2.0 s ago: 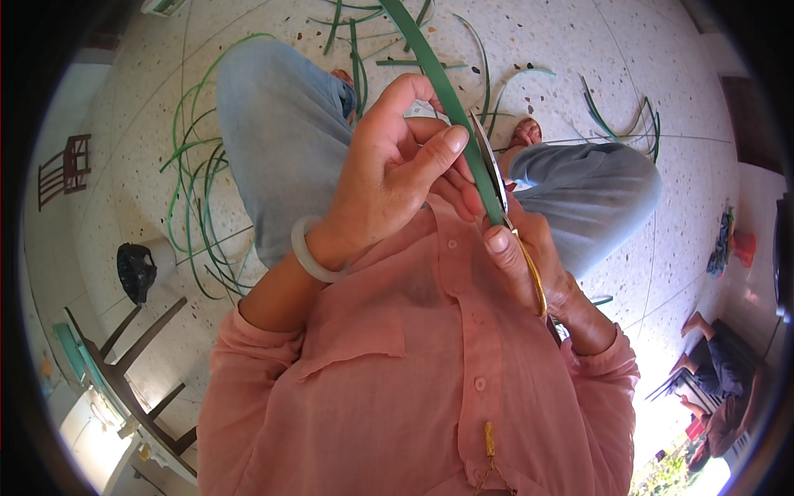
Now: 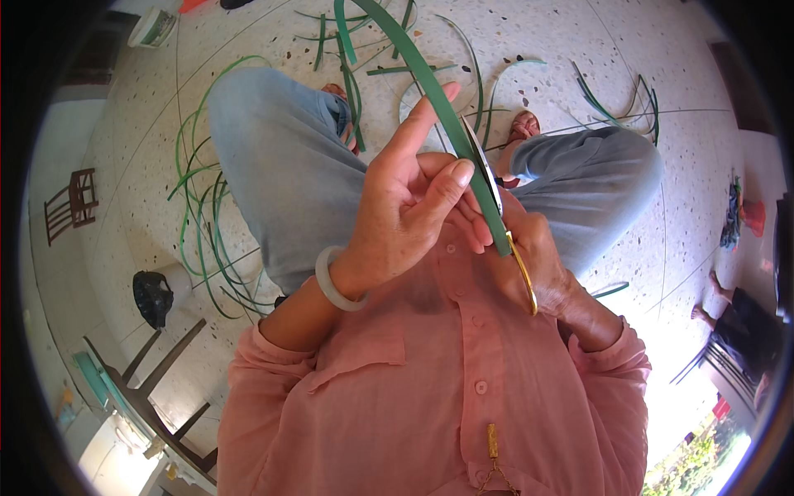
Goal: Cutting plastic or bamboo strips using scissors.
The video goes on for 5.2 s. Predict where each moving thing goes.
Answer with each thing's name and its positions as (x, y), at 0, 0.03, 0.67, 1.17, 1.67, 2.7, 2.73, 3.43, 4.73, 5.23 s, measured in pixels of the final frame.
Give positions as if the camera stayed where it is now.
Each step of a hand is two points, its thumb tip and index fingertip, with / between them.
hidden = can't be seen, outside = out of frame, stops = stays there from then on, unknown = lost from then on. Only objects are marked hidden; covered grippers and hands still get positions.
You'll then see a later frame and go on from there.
green plastic strip: (428, 84) (428, 84) (428, 84) (411, 109) (400, 75) (383, 100) (383, 102) (336, 96) (335, 98) (339, 104)
gold-handled scissors: (502, 219) (502, 219) (496, 213) (426, 211) (468, 156) (506, 173) (492, 185) (469, 239) stops
left hand: (474, 164)/(450, 91) (474, 165)/(449, 91) (468, 163)/(448, 89) (436, 160)/(428, 104) (426, 138)/(425, 114) (388, 120)/(390, 79) (386, 120)/(389, 79) (396, 162)/(370, 111) (394, 162)/(369, 112) (401, 166)/(375, 119)
right hand: (480, 216)/(470, 215) (481, 216)/(470, 215) (477, 209)/(465, 201) (445, 228)/(443, 227) (457, 178)/(444, 181) (470, 190)/(461, 239) (468, 189)/(459, 239) (447, 265)/(439, 239) (453, 257)/(434, 224) (456, 264)/(437, 231)

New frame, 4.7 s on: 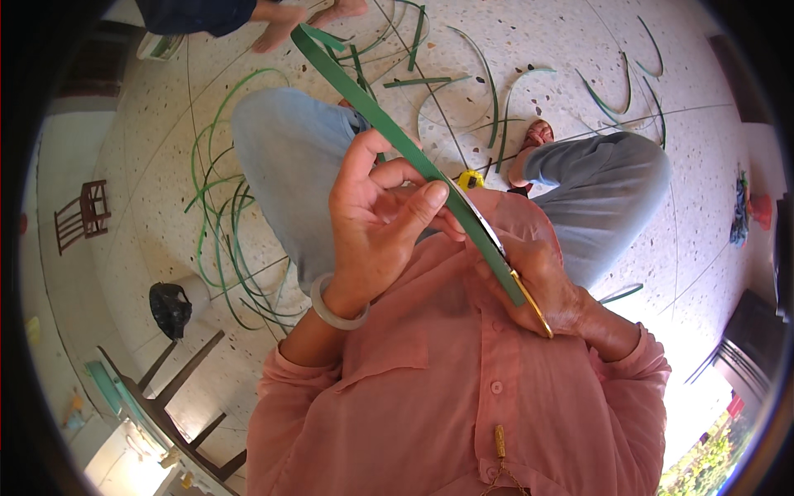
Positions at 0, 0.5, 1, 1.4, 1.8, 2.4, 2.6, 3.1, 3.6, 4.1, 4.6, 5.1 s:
green plastic strip: (382, 122) (386, 127) (403, 129) (418, 119) (408, 162) (406, 162) (440, 153) (445, 194) (419, 215) (418, 213) (466, 239) (496, 253)
gold-handled scissors: (502, 253) (501, 256) (505, 250) (521, 253) (560, 74) hidden (631, 102) (566, 243) (574, 268) (572, 274) (557, 254) (523, 234)
left hand: (441, 184)/(414, 136) (447, 188)/(420, 143) (449, 189)/(427, 146) (467, 188)/(449, 145) (438, 187)/(426, 152) (421, 178)/(424, 171) (439, 148)/(454, 149) (460, 212)/(475, 175) (325, 162)/(352, 127) (347, 179)/(368, 152) (461, 229)/(468, 199) (417, 198)/(451, 179)
right hand: (489, 271)/(471, 241) (491, 277)/(473, 248) (484, 262)/(468, 240) (493, 240)/(484, 231) (548, 76)/(549, 111) unknown

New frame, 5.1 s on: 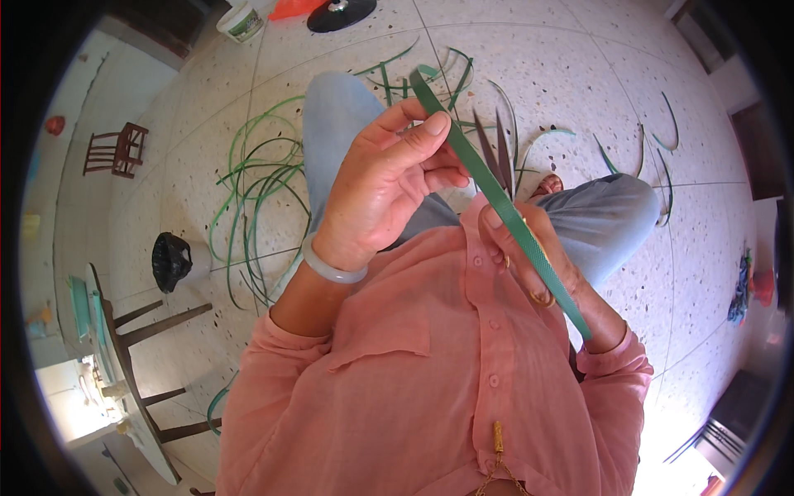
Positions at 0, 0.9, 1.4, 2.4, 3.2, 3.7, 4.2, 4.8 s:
green plastic strip: (478, 171) (454, 181) (464, 181) stops
gold-handled scissors: (509, 205) (504, 243) (508, 247) (508, 247) (504, 252) stops
left hand: (429, 115)/(452, 115) (448, 161)/(443, 165) (456, 164)/(454, 167) (454, 154)/(453, 150) (453, 162)/(444, 147) (451, 159)/(443, 147) (442, 150)/(442, 136) (449, 157)/(447, 139)
right hand: (491, 202)/(488, 238) (484, 267)/(483, 264) (488, 269)/(486, 264) (495, 272)/(479, 242) (483, 259)/(488, 271) (484, 257)/(481, 260) (486, 260)/(482, 261) (481, 259)/(485, 268)

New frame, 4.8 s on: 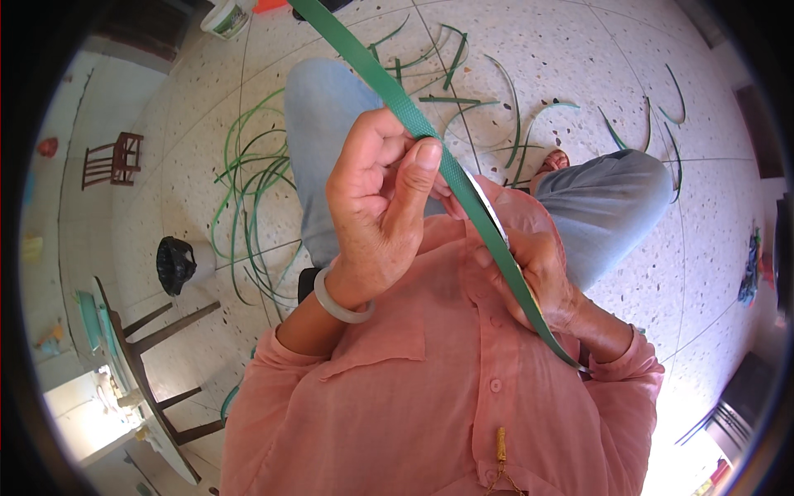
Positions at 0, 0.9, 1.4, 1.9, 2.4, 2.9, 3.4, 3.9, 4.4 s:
left hand: (434, 145)/(432, 123) (449, 144)/(450, 130) (447, 145)/(448, 129) (414, 114)/(422, 105) (441, 141)/(438, 121) (437, 141)/(436, 124) (417, 116)/(418, 106) (438, 142)/(438, 125) (437, 138)/(436, 126)
right hand: (482, 253)/(486, 262) (493, 251)/(486, 241) (488, 248)/(493, 263) (495, 251)/(493, 257) (488, 252)/(487, 255) (491, 251)/(488, 260) (490, 253)/(486, 256) (480, 255)/(470, 245) (481, 255)/(481, 254)

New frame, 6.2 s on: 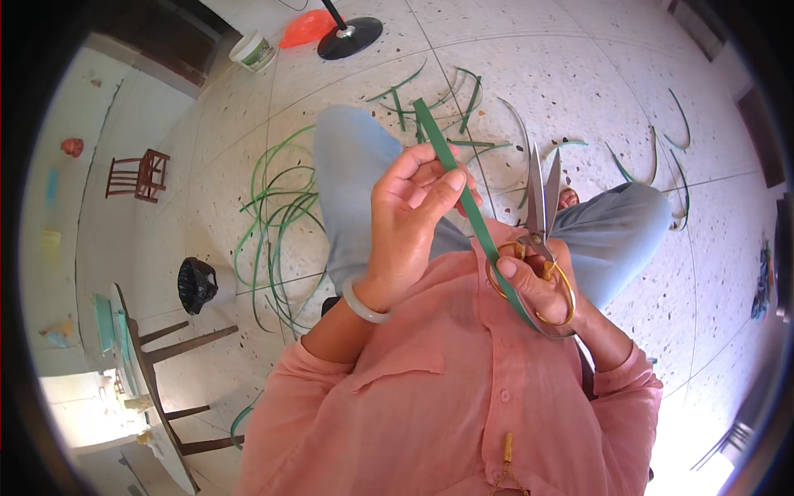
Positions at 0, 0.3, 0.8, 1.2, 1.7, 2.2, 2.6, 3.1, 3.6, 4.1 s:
green plastic strip: (476, 219) (473, 214) (513, 224) (482, 244) (464, 258) (464, 259) (471, 258) (474, 259) (474, 255) (494, 241)
gold-handled scissors: (538, 241) (542, 249) (538, 214) (508, 255) (496, 266) (500, 270) (502, 270) (517, 277) (536, 257) (533, 213)
left hand: (455, 169)/(461, 155) (411, 115)/(420, 109) (421, 105)/(432, 114) (437, 144)/(431, 147) (427, 178)/(422, 173) (429, 181)/(426, 174) (429, 183)/(431, 170) (423, 177)/(425, 176) (408, 172)/(418, 174) (445, 190)/(453, 182)
right hand: (497, 262)/(507, 273) (503, 266)/(520, 278) (539, 220)/(506, 261) (481, 274)/(482, 281) (463, 285)/(480, 287) (472, 281)/(478, 281) (474, 278)/(475, 275) (492, 294)/(481, 268) (520, 269)/(501, 284) (517, 237)/(522, 277)

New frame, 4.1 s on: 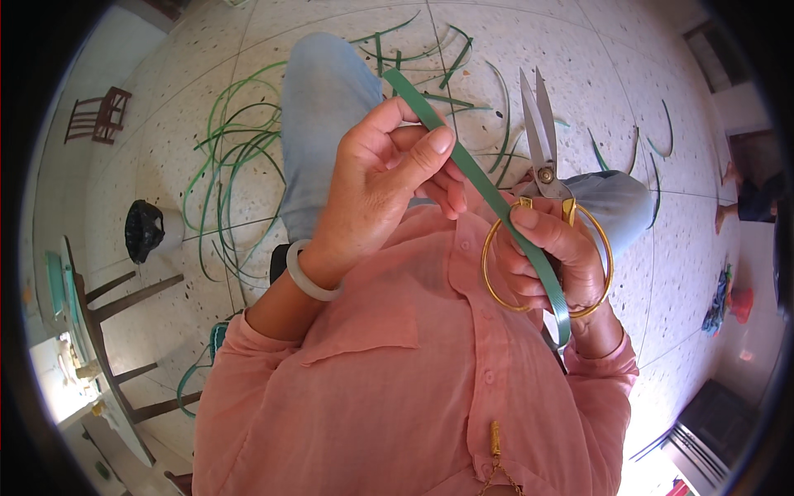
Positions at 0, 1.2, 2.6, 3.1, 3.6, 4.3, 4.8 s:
green plastic strip: (496, 202) (434, 162) (418, 149) stops
gold-handled scissors: (546, 179) (454, 187) (450, 194) (447, 184) stops
left hand: (449, 133)/(455, 127) (401, 100)/(396, 103) (399, 106)/(392, 112) (402, 112)/(400, 122) (401, 112)/(400, 120) (397, 95)/(400, 101) (397, 95)/(400, 101)
right hand: (524, 202)/(521, 248) (429, 194)/(439, 218) (430, 207)/(430, 214) (424, 194)/(434, 204) (421, 182)/(433, 211) stops

